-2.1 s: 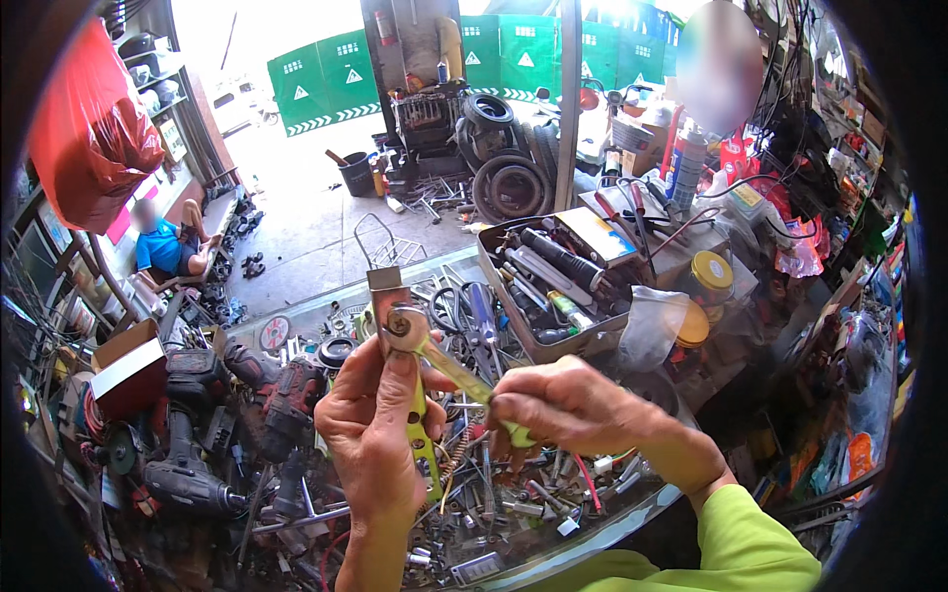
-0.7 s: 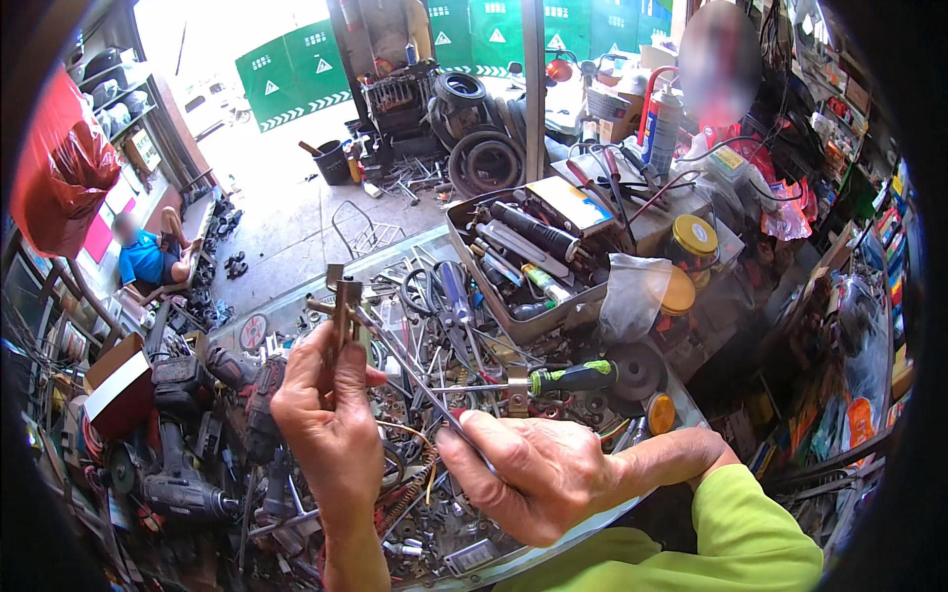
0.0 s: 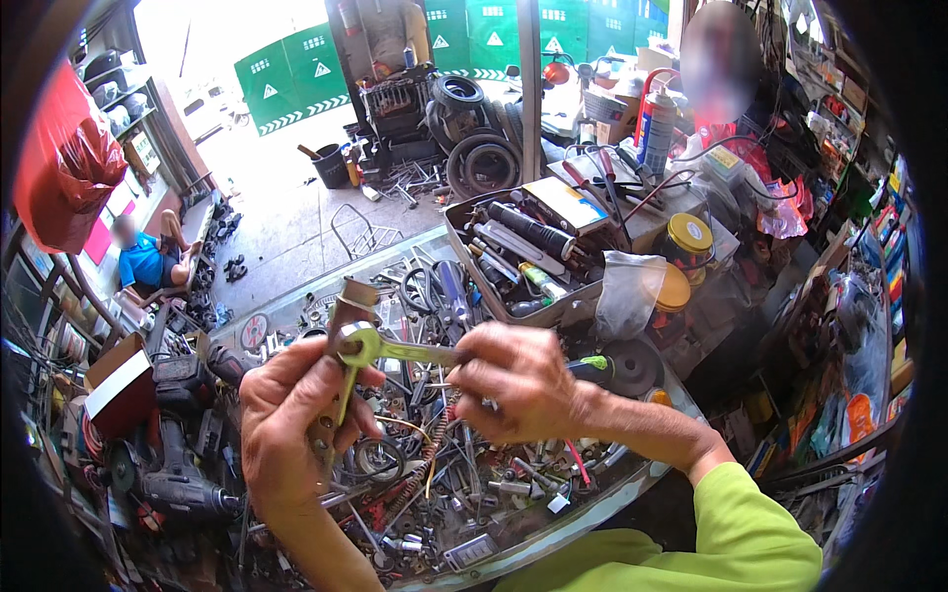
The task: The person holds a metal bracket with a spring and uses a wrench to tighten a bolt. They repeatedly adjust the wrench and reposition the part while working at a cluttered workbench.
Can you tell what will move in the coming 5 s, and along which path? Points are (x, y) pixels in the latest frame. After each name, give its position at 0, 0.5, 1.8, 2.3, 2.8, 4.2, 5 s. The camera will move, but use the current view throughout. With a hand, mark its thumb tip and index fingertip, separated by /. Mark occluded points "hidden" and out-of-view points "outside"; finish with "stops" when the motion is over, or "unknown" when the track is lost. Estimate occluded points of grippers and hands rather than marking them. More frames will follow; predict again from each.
perforated brass-colored metal bracket: (339, 379) (407, 405) (378, 371) (392, 387) (435, 388) (384, 385) (414, 390)
silver open-end wrench: (430, 355) hidden (497, 280) (515, 321) (537, 342) (516, 325) (523, 323)
left hand: (330, 358)/(356, 342) (413, 424)/(419, 408) (372, 339)/(370, 312) (406, 358)/(407, 323) (443, 395)/(447, 357) (392, 353)/(392, 316) (441, 377)/(433, 325)
right hand: (466, 394)/(467, 380) (493, 337)/(535, 322) (541, 294)/(507, 264) (551, 306)/(528, 300) (573, 318)/(550, 316) (546, 312)/(545, 324) (540, 316)/(543, 322)

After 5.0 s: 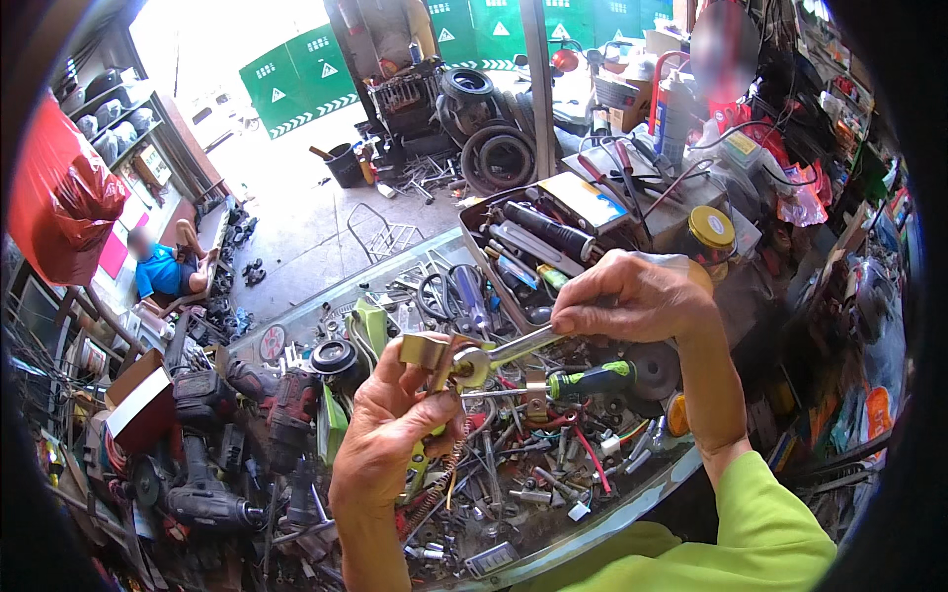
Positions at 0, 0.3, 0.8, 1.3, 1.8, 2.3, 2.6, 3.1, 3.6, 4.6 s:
perforated brass-colored metal bracket: (430, 411) (396, 403) (395, 402) (405, 402) (401, 401) (429, 417) (464, 411) (445, 413) (391, 392) (453, 381)
silver open-end wrench: (541, 337) (470, 360) (459, 373) (465, 393) (458, 431) (552, 352) (567, 360) (548, 354) (454, 368) (504, 311)
left hand: (457, 399)/(447, 344) (396, 365)/(380, 330) (380, 360)/(365, 333) (384, 358)/(366, 312) (380, 361)/(376, 319) (443, 391)/(447, 350) (480, 411)/(480, 374) (461, 395)/(469, 365) (355, 351)/(360, 329) (484, 375)/(478, 349)
right hand: (558, 330)/(561, 334) (487, 366)/(502, 387) (470, 378)/(483, 415) (485, 397)/(476, 443) (485, 442)/(500, 473) (576, 338)/(580, 341) (590, 346)/(587, 343) (567, 346)/(567, 341) (460, 366)/(463, 387) (523, 377)/(476, 316)

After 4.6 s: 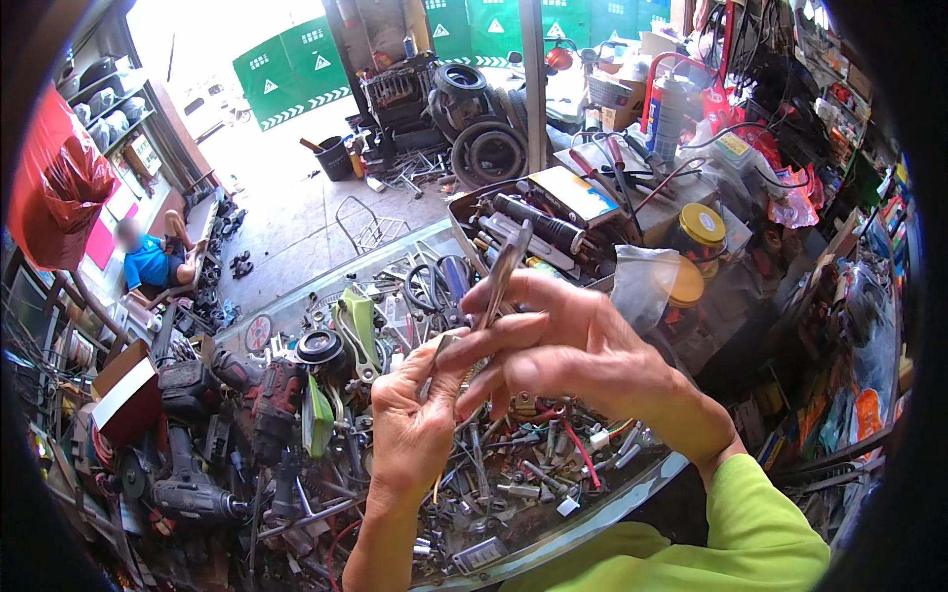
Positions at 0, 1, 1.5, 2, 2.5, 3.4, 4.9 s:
perforated brass-colored metal bracket: (441, 370) (474, 414) (446, 379) (328, 387) (435, 399) (434, 393) (456, 397)
silver open-end wrench: (496, 296) (524, 300) (524, 314) (727, 409) (508, 349) (556, 328) (564, 463)
left hand: (474, 364)/(468, 338) (478, 384)/(489, 366) (444, 358)/(441, 318) (282, 341)/(298, 322) (402, 356)/(417, 336) (381, 350)/(423, 324) (486, 458)/(457, 388)
right hand: (516, 362)/(467, 301) (519, 260)/(518, 280) (534, 297)/(525, 296) (735, 441)/(713, 400) (477, 357)/(481, 352) (497, 311)/(471, 328) (522, 480)/(522, 427)

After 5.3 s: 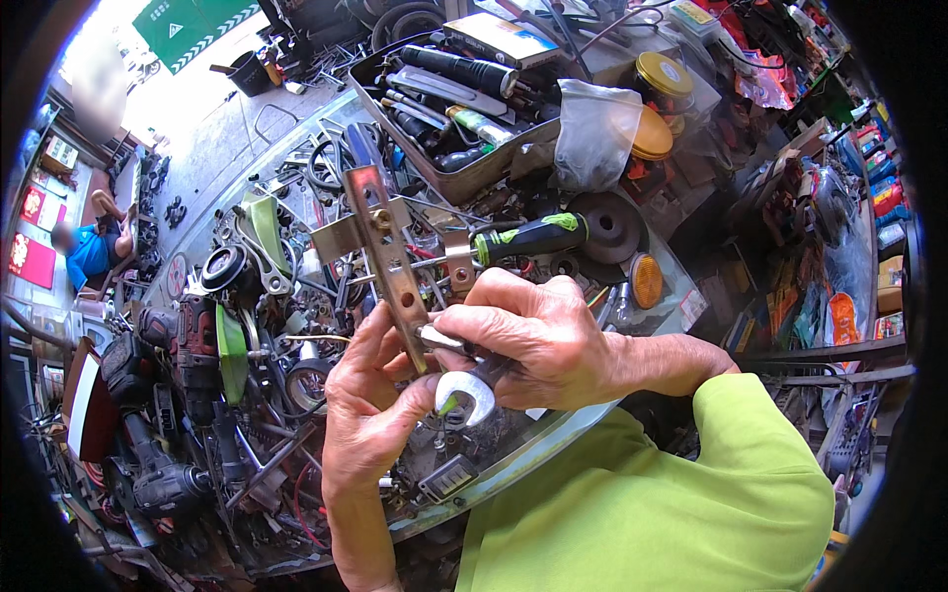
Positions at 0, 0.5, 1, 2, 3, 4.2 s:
perforated brass-colored metal bracket: (397, 289) (412, 292) (408, 292) (344, 295) (354, 292) (400, 292)
silver open-end wrench: (501, 363) (496, 369) (476, 358) (550, 188) (534, 210) (534, 210)
long hexagonal metal nut: (444, 339) (438, 345) (389, 344) (301, 338) (318, 347) (427, 348)
left hand: (445, 385)/(400, 289) (438, 380)/(415, 302) (428, 361)/(396, 295) (316, 339)/(321, 306) (341, 352)/(339, 320) (439, 353)/(366, 320)
right hand: (468, 376)/(448, 322) (472, 373)/(433, 316) (459, 370)/(410, 325) (527, 201)/(520, 183) (481, 287)/(453, 265) (456, 368)/(416, 309)

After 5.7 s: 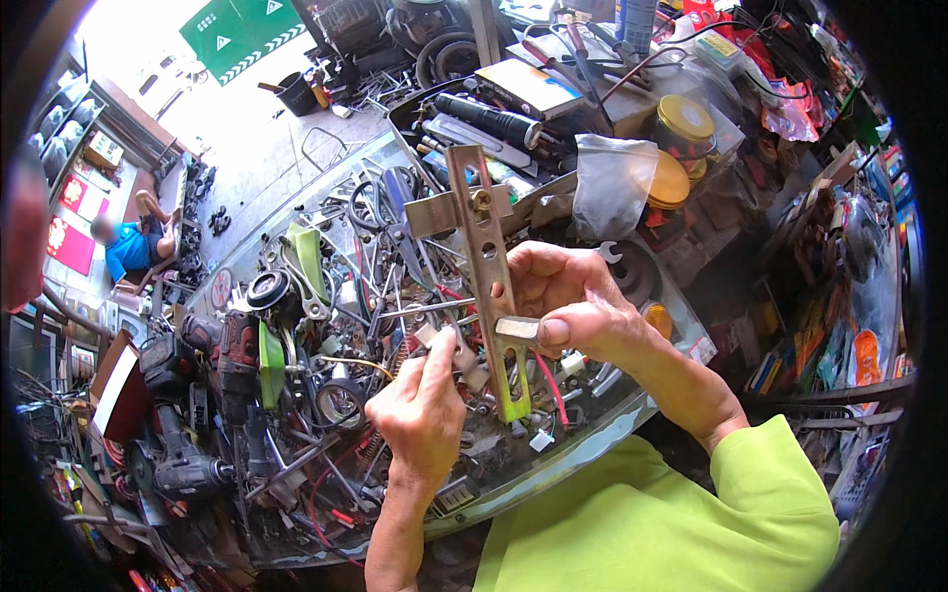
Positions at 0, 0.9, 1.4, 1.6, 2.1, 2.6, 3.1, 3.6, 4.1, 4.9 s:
perforated brass-colored metal bracket: (490, 284) (442, 362) (457, 303) (460, 312) (470, 353) (515, 395) (502, 354) (450, 315) (444, 327) (442, 340)
long hexagonal metal nut: (517, 329) (461, 405) (472, 378) (467, 393) (464, 412) (480, 434) (480, 413) (452, 381) (455, 373) (464, 381)
small bent metal clamp plate: (452, 352) (392, 360) (403, 372) (388, 373) (409, 384) (424, 392) (431, 384) (410, 372) (411, 371) (421, 376)
left hand: (433, 367)/(446, 332) (451, 395)/(367, 349) (412, 379)/(398, 361) (395, 382)/(374, 367) (410, 397)/(383, 389) (461, 426)/(395, 391) (464, 416)/(406, 395) (446, 390)/(403, 372) (445, 382)/(405, 367) (443, 392)/(401, 366)
right hand: (535, 337)/(492, 288) (492, 419)/(441, 352) (495, 400)/(449, 325) (494, 413)/(444, 336) (495, 432)/(446, 364) (485, 388)/(470, 375) (508, 430)/(460, 347) (487, 402)/(470, 317) (477, 388)/(461, 367) (469, 377)/(479, 390)

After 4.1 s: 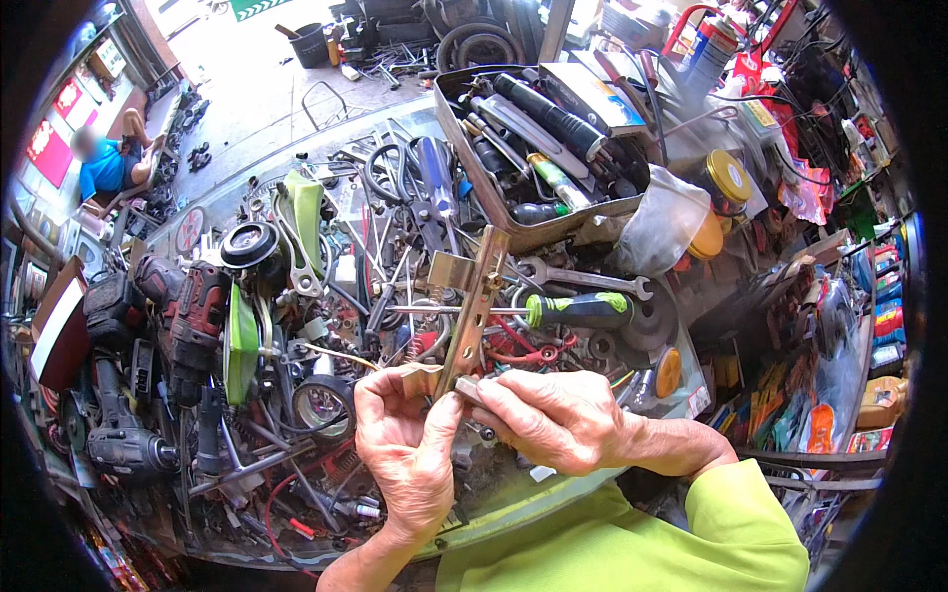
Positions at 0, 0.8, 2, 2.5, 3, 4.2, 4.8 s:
small bent metal clamp plate: (422, 380) (440, 392) (425, 373) (423, 384) (418, 371) (417, 387) (421, 388)
left hand: (459, 399)/(411, 374) (458, 411)/(418, 377) (454, 403)/(419, 356) (451, 409)/(414, 365) (446, 398)/(412, 355) (442, 410)/(405, 368) (447, 410)/(408, 370)
right hand: (492, 410)/(489, 387) (493, 400)/(493, 411) (476, 419)/(490, 376) (476, 425)/(518, 407) (491, 416)/(492, 385) (477, 422)/(514, 399) (476, 423)/(515, 404)

